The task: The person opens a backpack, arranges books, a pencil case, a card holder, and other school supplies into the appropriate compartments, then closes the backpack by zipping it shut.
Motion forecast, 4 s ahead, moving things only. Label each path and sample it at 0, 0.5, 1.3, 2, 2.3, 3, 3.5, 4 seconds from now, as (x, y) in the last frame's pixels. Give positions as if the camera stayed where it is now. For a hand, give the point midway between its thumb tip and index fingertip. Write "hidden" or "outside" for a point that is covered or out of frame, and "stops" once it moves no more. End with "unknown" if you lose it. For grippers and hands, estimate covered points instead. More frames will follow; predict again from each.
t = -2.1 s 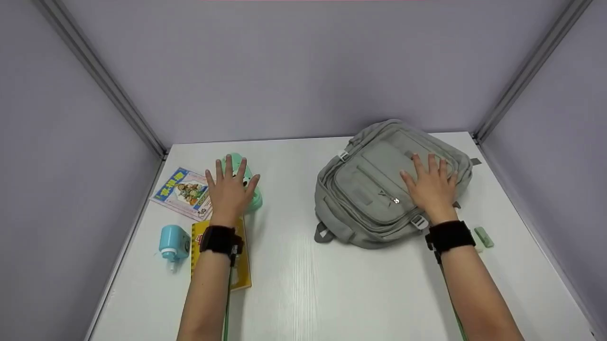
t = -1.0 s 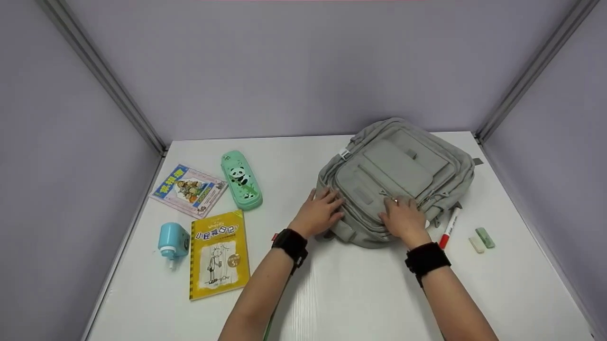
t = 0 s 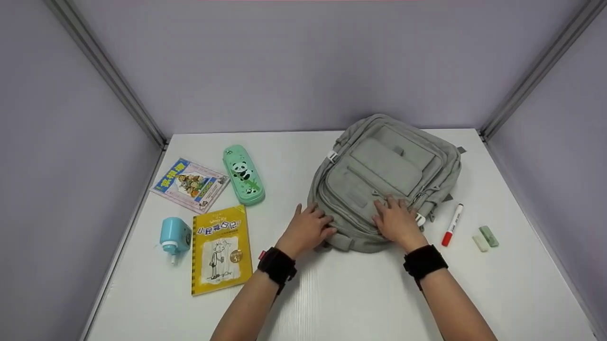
gray backpack: (383, 183) (360, 188) (339, 192) (335, 187) stops
left hand: (332, 225) (325, 245) (317, 240) (319, 213) stops
right hand: (373, 209) (360, 214) (349, 213) (349, 207) (359, 194) (392, 191) stops

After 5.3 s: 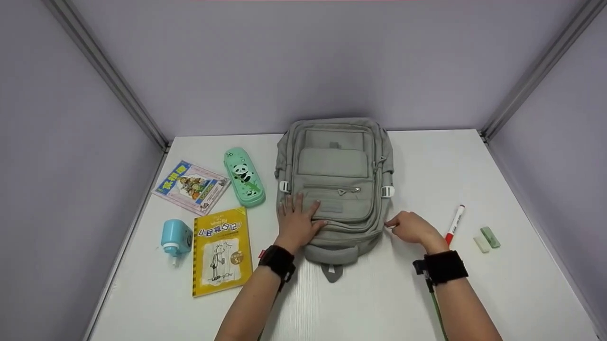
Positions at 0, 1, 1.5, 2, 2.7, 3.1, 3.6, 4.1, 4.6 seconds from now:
right hand: (390, 228) (371, 245) (368, 243) (363, 234) (361, 231) (362, 236) (363, 238) (368, 238) (377, 234)

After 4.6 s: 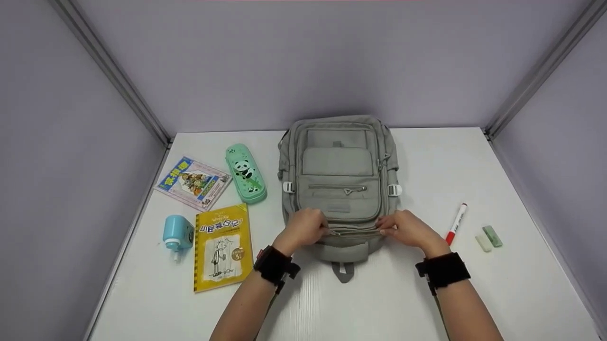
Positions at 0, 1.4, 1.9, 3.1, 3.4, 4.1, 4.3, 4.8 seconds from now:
left hand: (326, 232) (319, 228) (317, 230) (299, 231) (296, 232) (280, 216) (277, 213) (275, 199)
right hand: (378, 232) (341, 238) (338, 239) (339, 233) stops

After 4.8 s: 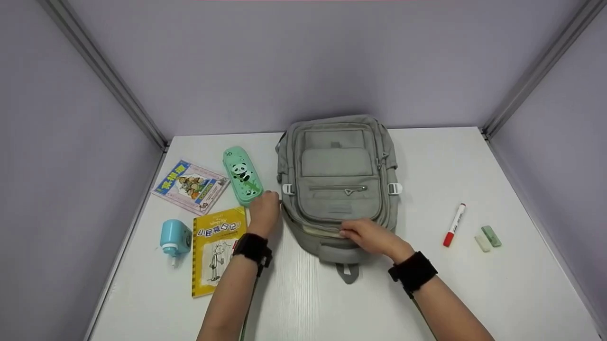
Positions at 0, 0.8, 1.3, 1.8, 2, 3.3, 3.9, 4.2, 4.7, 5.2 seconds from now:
left hand: (273, 202) (273, 189) (274, 183) (272, 190) (275, 190) (317, 223) (301, 201) (292, 185) stops
right hand: (341, 237) (341, 239) (338, 236) (339, 237) (339, 236) (338, 233) (351, 213) (354, 203) (353, 188) (356, 176)

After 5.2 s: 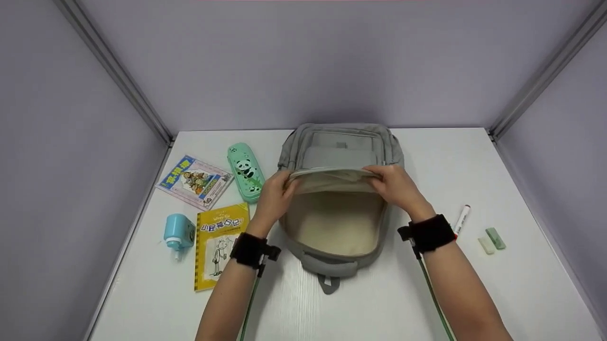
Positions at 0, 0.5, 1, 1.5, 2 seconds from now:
left hand: (297, 179) (298, 165) (289, 156) (237, 207) (242, 223)
right hand: (362, 175) (368, 159) (370, 155) stops

